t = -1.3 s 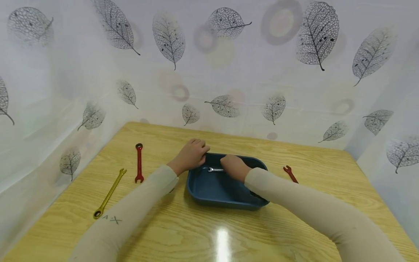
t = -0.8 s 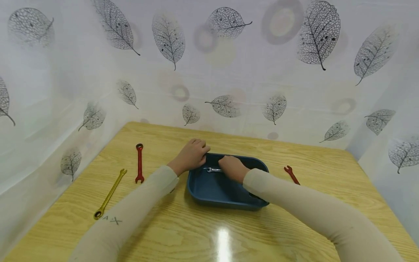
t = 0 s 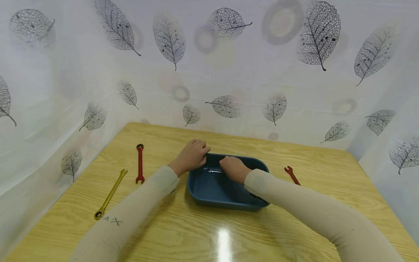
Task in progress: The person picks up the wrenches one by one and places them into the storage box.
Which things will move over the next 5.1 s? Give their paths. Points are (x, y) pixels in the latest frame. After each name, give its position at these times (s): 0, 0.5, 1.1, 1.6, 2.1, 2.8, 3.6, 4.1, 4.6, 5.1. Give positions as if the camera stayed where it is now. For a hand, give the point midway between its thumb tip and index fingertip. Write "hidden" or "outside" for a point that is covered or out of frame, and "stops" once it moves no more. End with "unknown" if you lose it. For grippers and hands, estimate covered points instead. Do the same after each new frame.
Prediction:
red ratchet wrench: (297, 182) (297, 182) (297, 182) (297, 182) (297, 182) (297, 182) (297, 182) (301, 190) stops
right hand: (225, 170) (226, 171) (224, 165) (230, 154) (258, 150) (291, 165) (307, 193) (306, 198) stops

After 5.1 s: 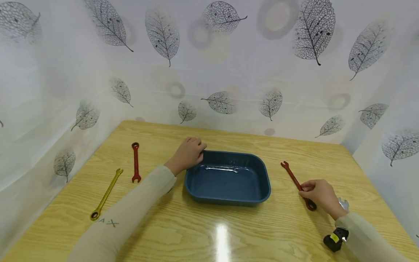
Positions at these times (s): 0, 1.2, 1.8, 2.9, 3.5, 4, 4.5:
red ratchet wrench: (298, 186) (301, 183) (300, 182) (301, 181) (303, 171) (303, 156) (290, 149)
right hand: (301, 192) (305, 190) (303, 188) (305, 187) (308, 177) (309, 163) (298, 155)

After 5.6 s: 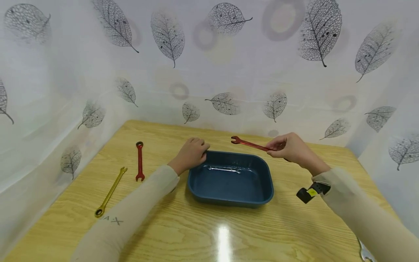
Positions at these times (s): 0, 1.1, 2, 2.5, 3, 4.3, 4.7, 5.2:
red ratchet wrench: (258, 147) (237, 155) (233, 166) (231, 170) (229, 170) (223, 169) (223, 170) (223, 172)
right hand: (268, 152) (247, 158) (241, 169) (237, 172) (235, 171) (225, 170) (225, 171) (226, 174)

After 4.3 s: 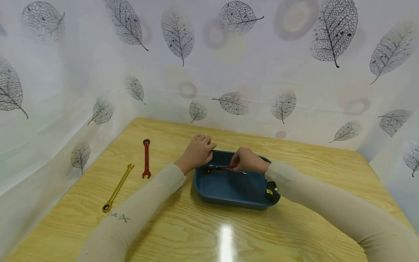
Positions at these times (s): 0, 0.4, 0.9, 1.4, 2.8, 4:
right hand: (232, 170) (232, 171) (232, 175) (233, 177) (235, 175) (239, 163)

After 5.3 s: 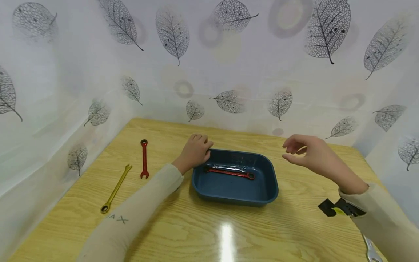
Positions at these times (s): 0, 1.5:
right hand: (284, 153) (353, 182)

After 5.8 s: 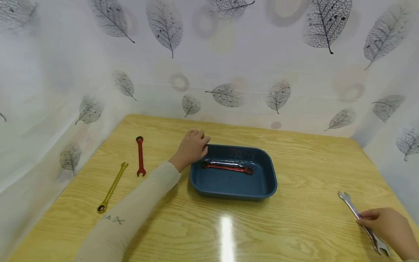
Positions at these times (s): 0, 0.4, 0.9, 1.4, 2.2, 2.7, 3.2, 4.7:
large silver open-end wrench: (361, 221) (362, 222) (361, 221) (361, 221) (361, 221) (360, 220) (358, 219) (354, 213)
right hand: (358, 224) (356, 223) (355, 222) (356, 223) (356, 222) (355, 218) (354, 218) (349, 211)

